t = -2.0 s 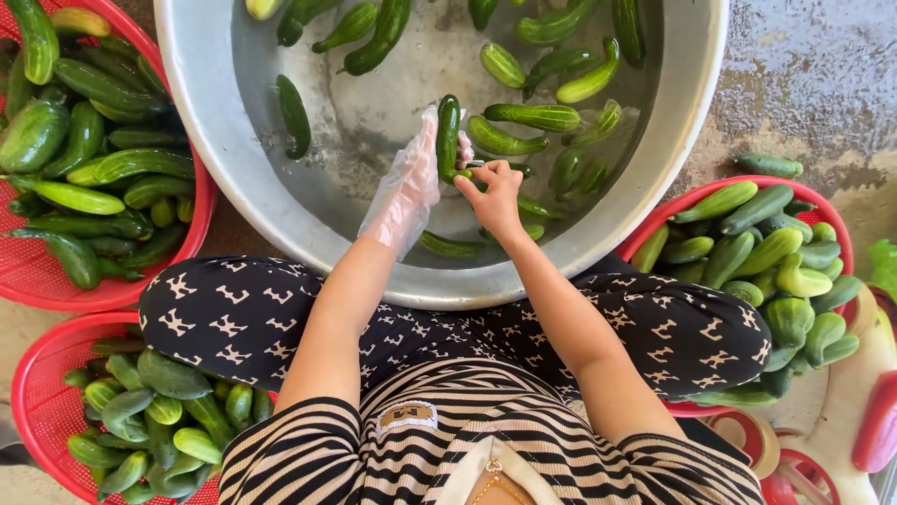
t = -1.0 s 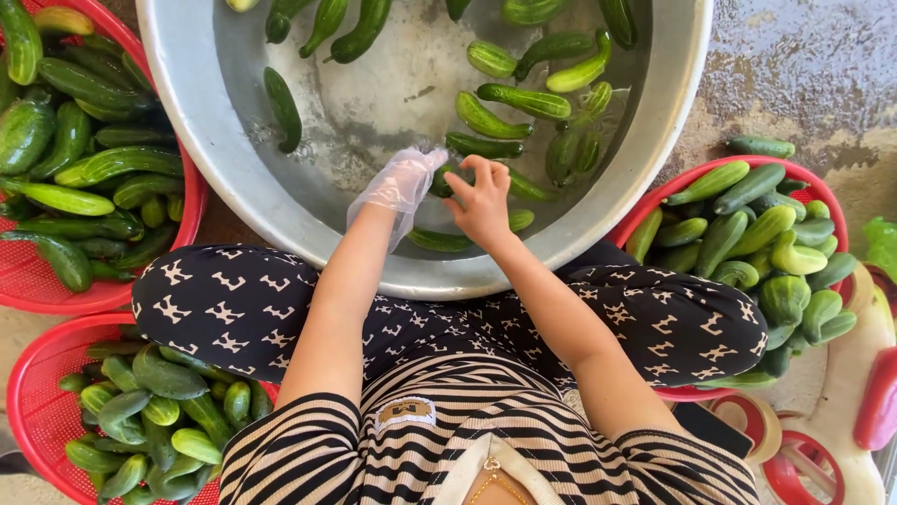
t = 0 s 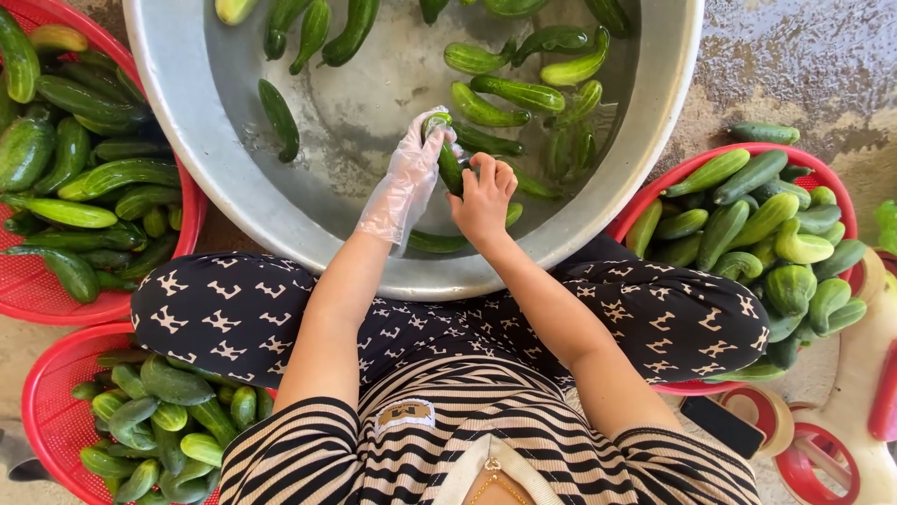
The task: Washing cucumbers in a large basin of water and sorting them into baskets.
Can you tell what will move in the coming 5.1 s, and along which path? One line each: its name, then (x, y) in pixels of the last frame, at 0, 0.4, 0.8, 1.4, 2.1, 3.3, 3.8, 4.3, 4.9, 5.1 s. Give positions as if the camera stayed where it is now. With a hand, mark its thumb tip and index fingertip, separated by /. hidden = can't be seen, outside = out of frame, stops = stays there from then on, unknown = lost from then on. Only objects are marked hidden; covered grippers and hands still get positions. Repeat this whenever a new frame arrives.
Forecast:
medium green cucumber: (446, 154) (430, 159) (436, 164) (427, 144) (412, 126) (34, 110) (11, 86) stops
long curved dark green cucumber: (353, 29) (353, 29) (353, 29) (353, 29) (353, 29) (353, 29) (353, 29) (340, 65) (402, 171) (416, 165)
left hand: (432, 119)/(441, 112) (392, 110)/(435, 127) (454, 153)/(419, 155) (395, 130)/(437, 127) (428, 143)/(391, 129) (52, 112)/(20, 117) (242, 23)/(249, 36) (328, 42)/(328, 81) (362, 126)/(399, 122) (426, 144)/(419, 151)
right hand: (450, 195)/(464, 174) (432, 195)/(450, 184) (447, 199)/(460, 191) (432, 176)/(451, 193) (449, 178)/(456, 180) (432, 197)/(435, 193) (493, 194)/(500, 178) (455, 227)/(463, 212) (423, 211)/(438, 195) (423, 204)/(439, 191)

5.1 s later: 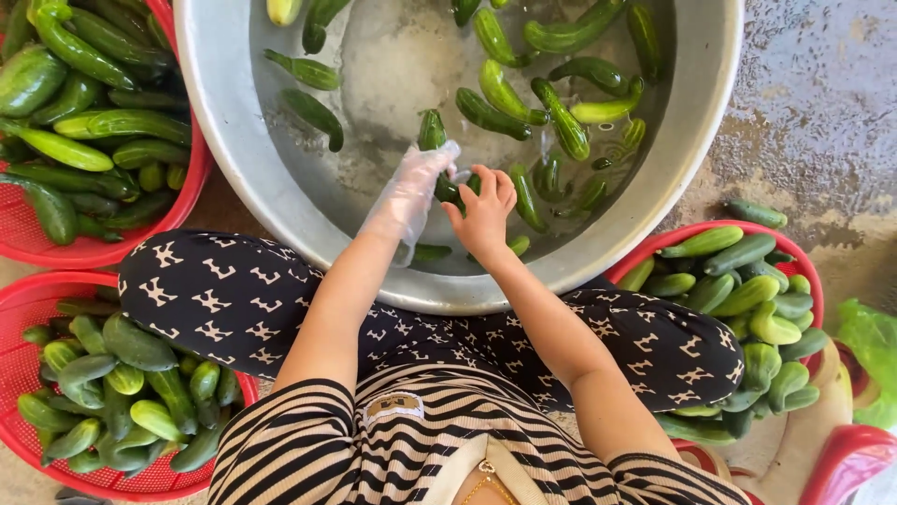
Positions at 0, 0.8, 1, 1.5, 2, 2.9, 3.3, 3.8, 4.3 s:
left hand: (455, 142)/(445, 148) (447, 142)/(433, 152) (453, 137)/(436, 143) (398, 89)/(410, 126) (432, 117)/(414, 131) (419, 101)/(427, 114) (430, 168)/(412, 120) (488, 157)/(449, 153) (394, 94)/(412, 122)
right hand: (441, 200)/(458, 190) (437, 209)/(454, 189) (439, 208)/(453, 188) (441, 196)/(454, 182) (440, 203)/(459, 192) (451, 189)/(470, 171) (449, 190)/(468, 183) (447, 198)/(468, 198) (449, 198)/(468, 186)

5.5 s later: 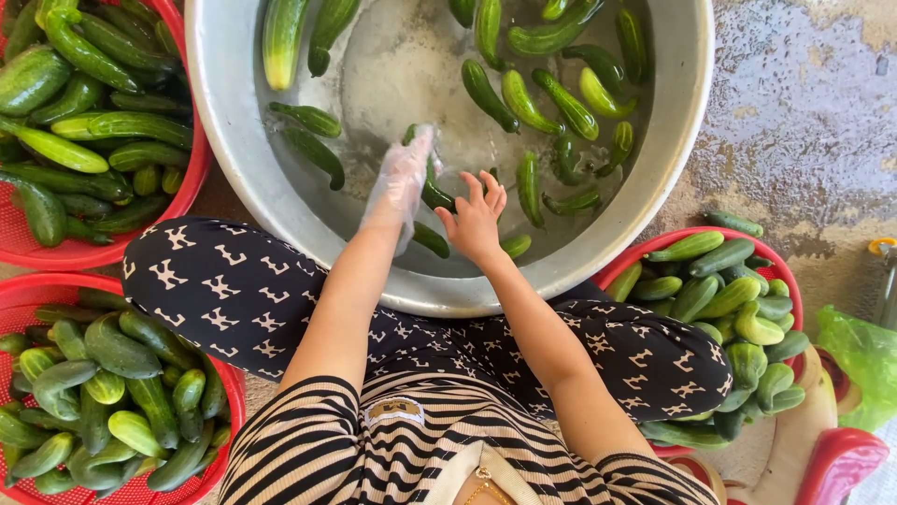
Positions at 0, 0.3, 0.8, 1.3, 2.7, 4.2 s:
long curved dark green cucumber: (428, 180) (414, 178) (426, 181) (432, 167) (429, 166) (239, 65)
left hand: (434, 128)/(412, 153) (391, 104)/(410, 131) (408, 126)/(414, 141) (447, 194)/(441, 200) (448, 160)/(436, 175) (225, 33)/(249, 16)
right hand: (435, 209)/(458, 215) (434, 211)/(450, 211) (431, 215)/(454, 203) (434, 214)/(453, 209) (425, 207)/(445, 198) (446, 195)/(449, 187)

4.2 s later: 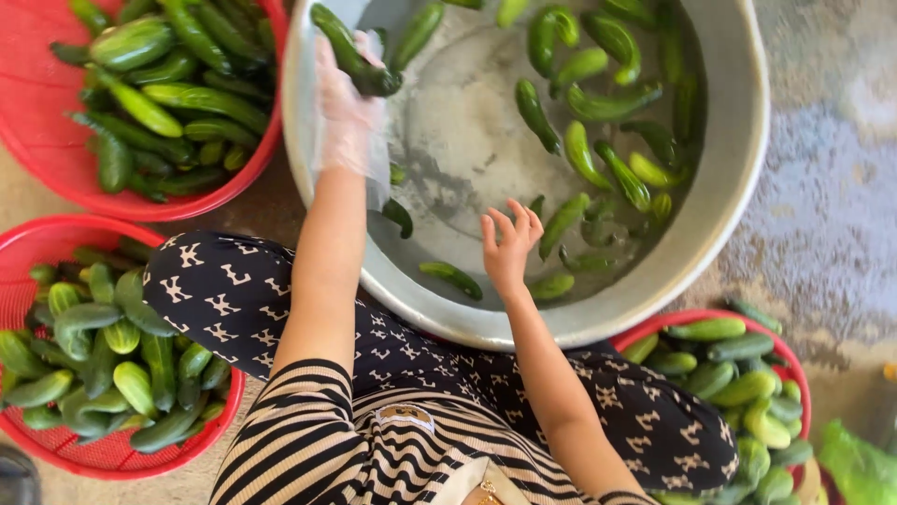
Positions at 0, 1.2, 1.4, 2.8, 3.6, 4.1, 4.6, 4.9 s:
long curved dark green cucumber: (350, 59) (119, 105) stops
thick cucumber with a pale yellow end: (371, 54) (371, 54) (377, 91) (494, 203) (480, 214) (470, 192) (482, 201) (480, 208)
left hand: (320, 32)/(344, 23) (335, 78)/(346, 53) (401, 130)/(368, 113) (515, 138)/(485, 151) (453, 196)/(456, 153) (489, 119)/(485, 125) (498, 193)/(510, 187) (470, 232)/(492, 193)
right hand: (482, 218)/(486, 211) (489, 215)/(490, 211) (485, 213)/(489, 213) (472, 223)/(484, 234) (475, 244)/(494, 233) (454, 241)/(479, 235) (474, 230)/(503, 224) (504, 241)/(533, 201)

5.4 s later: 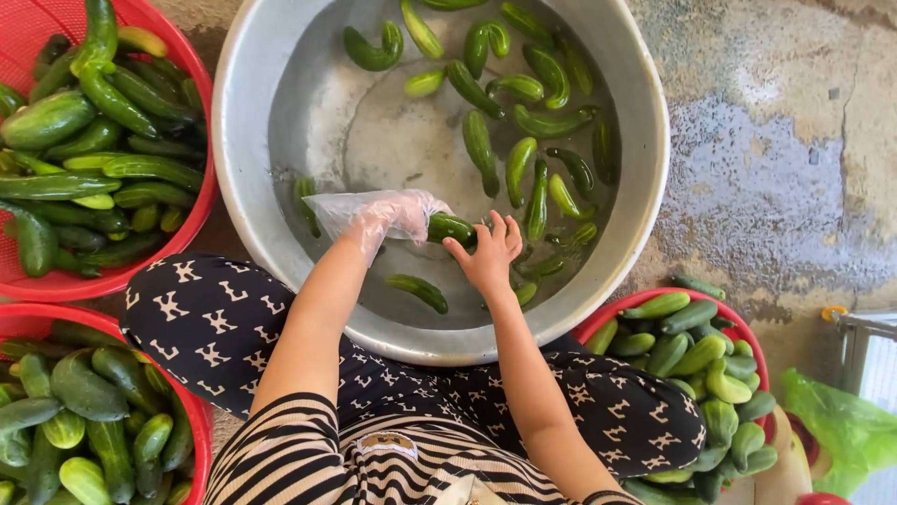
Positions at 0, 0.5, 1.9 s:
left hand: (420, 250)/(449, 220) (425, 244)/(442, 216) (412, 170)/(404, 171)
right hand: (447, 243)/(476, 226) (439, 234)/(470, 221) (432, 260)/(446, 236)

